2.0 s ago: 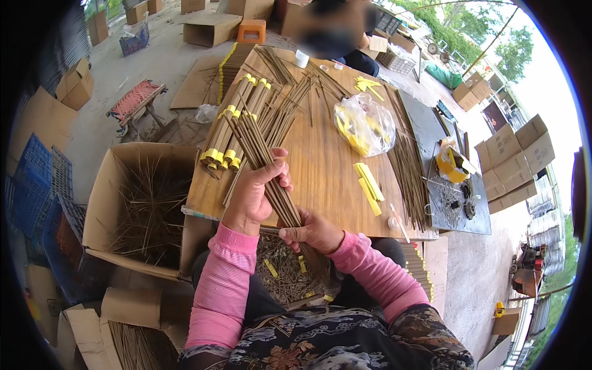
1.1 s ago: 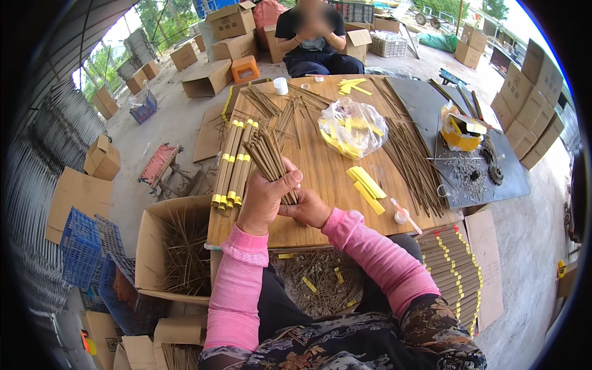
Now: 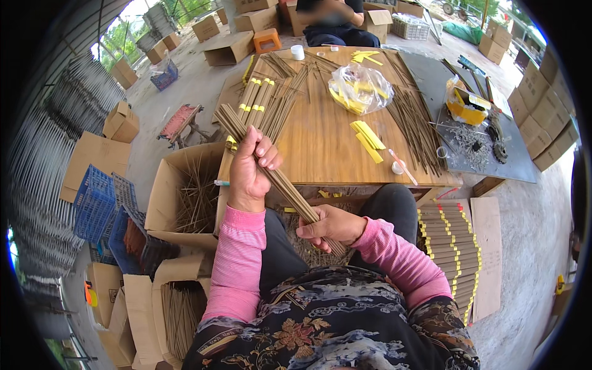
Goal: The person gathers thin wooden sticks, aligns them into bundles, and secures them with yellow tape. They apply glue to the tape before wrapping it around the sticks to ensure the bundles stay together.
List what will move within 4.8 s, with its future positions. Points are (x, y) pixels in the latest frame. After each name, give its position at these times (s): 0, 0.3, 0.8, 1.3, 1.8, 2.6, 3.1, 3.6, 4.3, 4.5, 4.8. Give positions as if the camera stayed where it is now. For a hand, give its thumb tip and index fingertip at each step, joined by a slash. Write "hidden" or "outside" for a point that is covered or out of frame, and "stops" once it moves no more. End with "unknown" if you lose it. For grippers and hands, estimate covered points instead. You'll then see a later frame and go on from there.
bundle of thin wooden sticks: (277, 178) (277, 187) (277, 194) (273, 194) (262, 194) (268, 190) (255, 179) (264, 166) (250, 168) (245, 167) (220, 171)
left hand: (250, 129)/(257, 139) (252, 138)/(257, 148) (237, 140)/(246, 147) (248, 152)/(257, 163) (236, 146)/(239, 162) (251, 155)/(258, 167) (236, 146)/(245, 155) (254, 140)/(261, 146) (238, 144)/(244, 152) (232, 145)/(239, 153) (195, 152)/(202, 158)
right hand: (298, 229)/(307, 231) (297, 238)/(305, 235) (306, 246)/(314, 245) (296, 245)/(307, 245) (297, 252)/(305, 247) (289, 236)/(305, 239) (282, 227)/(292, 230) (284, 206)/(294, 217) (277, 202)/(287, 202) (268, 204)/(280, 209) (272, 166)/(277, 180)

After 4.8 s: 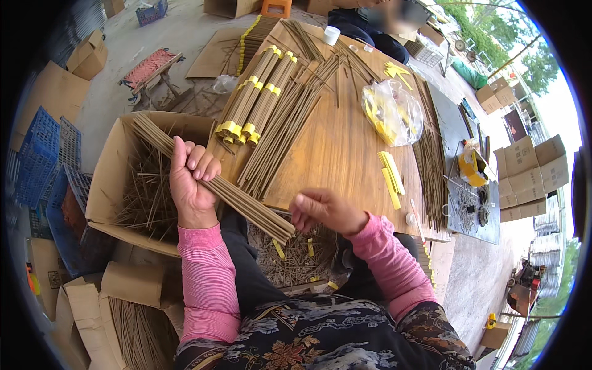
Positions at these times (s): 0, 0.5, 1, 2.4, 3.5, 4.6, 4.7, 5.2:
bundle of thin wooden sticks: (212, 180) (218, 179) (232, 179) (232, 176) (235, 176) stops
left hand: (176, 138)/(186, 154) (193, 136)/(201, 153) (217, 137)/(222, 153) (220, 137)/(224, 143) stops
right hand: (300, 199)/(293, 212) (280, 164)/(285, 157) (318, 166)/(330, 157) (293, 172)/(294, 170) (287, 161)/(293, 157) (294, 157)/(304, 153) (295, 156)/(306, 153) (294, 151)/(310, 150)

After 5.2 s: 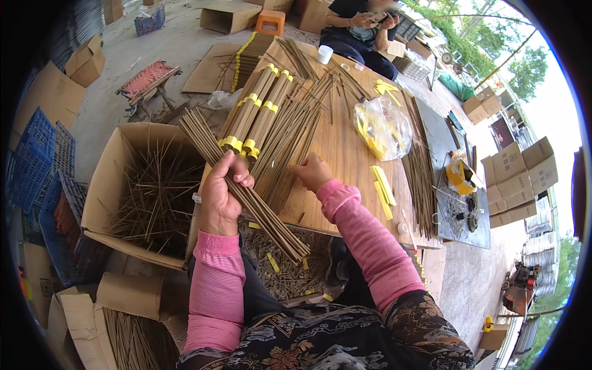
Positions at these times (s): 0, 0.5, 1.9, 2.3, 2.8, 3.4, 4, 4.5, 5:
bundle of thin wooden sticks: (240, 189) hidden (238, 187) (238, 187) (238, 187) (238, 186) (256, 191) (259, 187) (264, 186)
single thin wooden stick: hidden hidden hidden hidden hidden hidden (296, 161) (280, 207) hidden
right hand: (291, 167)/(306, 166) (299, 171)/(313, 173) (280, 159)/(274, 155) (279, 160)/(271, 156) (283, 162)/(275, 161) (284, 164)/(277, 161) (301, 176)/(295, 166) (299, 193)/(291, 186) (329, 220)/(322, 213)

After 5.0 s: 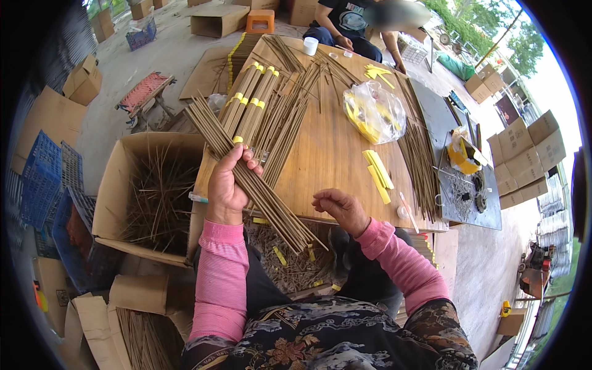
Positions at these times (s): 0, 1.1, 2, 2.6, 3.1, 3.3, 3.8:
bundle of thin wooden sticks: (248, 179) (346, 141) (298, 169) (308, 184) (308, 187) (309, 186) (304, 189)
left hand: (237, 145)/(242, 146) (363, 137)/(353, 138) (303, 137)/(303, 143) (307, 138)/(303, 145) (307, 142)/(303, 149) (308, 141)/(303, 148) (296, 137)/(297, 145)
right hand: (320, 208)/(313, 201) (351, 178)/(346, 166) (311, 221)/(319, 223) (310, 233)/(315, 235) stops

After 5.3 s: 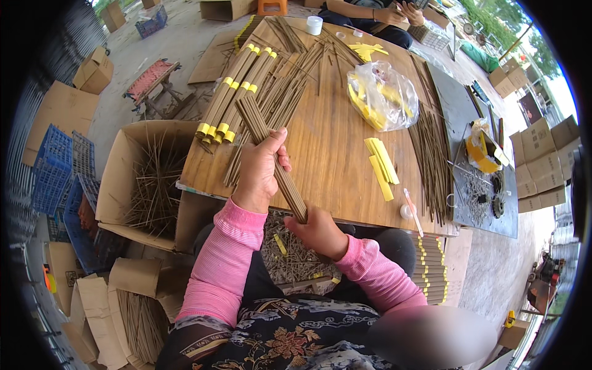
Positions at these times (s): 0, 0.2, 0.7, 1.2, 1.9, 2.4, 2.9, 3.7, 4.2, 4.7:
bundle of thin wooden sticks: (279, 173) (287, 188) (287, 184) (285, 182) (285, 181) (275, 179) (249, 186) (228, 191) (224, 190) (218, 184)
left hand: (282, 127)/(279, 136) (280, 126)/(279, 134) (280, 128)/(281, 138) (285, 132)/(284, 145) (281, 131)/(281, 139) (274, 133)/(270, 140) (249, 156)/(254, 178) (223, 157)/(234, 172) (216, 150)/(227, 167) (195, 144)/(204, 161)
right hand: (284, 224)/(294, 228) (288, 231)/(295, 237) (286, 227)/(297, 233) (285, 226)/(296, 230) (286, 228)/(295, 230) (283, 223)/(294, 227) (261, 233)/(270, 228) (260, 230)/(271, 224) (264, 230)/(272, 226) (315, 281)/(321, 275)

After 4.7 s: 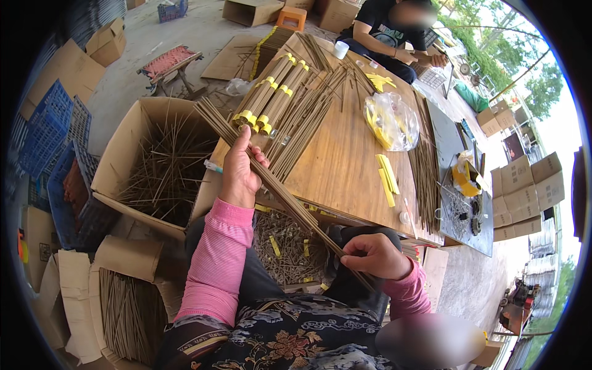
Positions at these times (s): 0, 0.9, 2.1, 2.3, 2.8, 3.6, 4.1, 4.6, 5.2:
bundle of thin wooden sticks: (256, 167) (266, 160) (360, 144) (343, 134) (355, 146) (351, 240) (339, 241) (330, 238) (321, 240)
single thin wooden stick: (319, 235) (308, 144) hidden hidden hidden hidden hidden hidden hidden
left hand: (243, 125)/(246, 144) (267, 126)/(266, 141) (384, 153)/(369, 157) (379, 151)/(366, 158) (392, 164)/(377, 169) (372, 207)/(362, 221) (357, 198)/(347, 223) (352, 208)/(345, 232) (321, 190)/(319, 211)
right hand: (344, 261)/(346, 258) (305, 150)/(310, 164) (323, 173)/(324, 161) (320, 179)/(321, 170) (326, 186)/(326, 180) (335, 281)/(349, 288) (346, 282)/(343, 273) (342, 280)/(348, 270) (348, 284)/(346, 275)

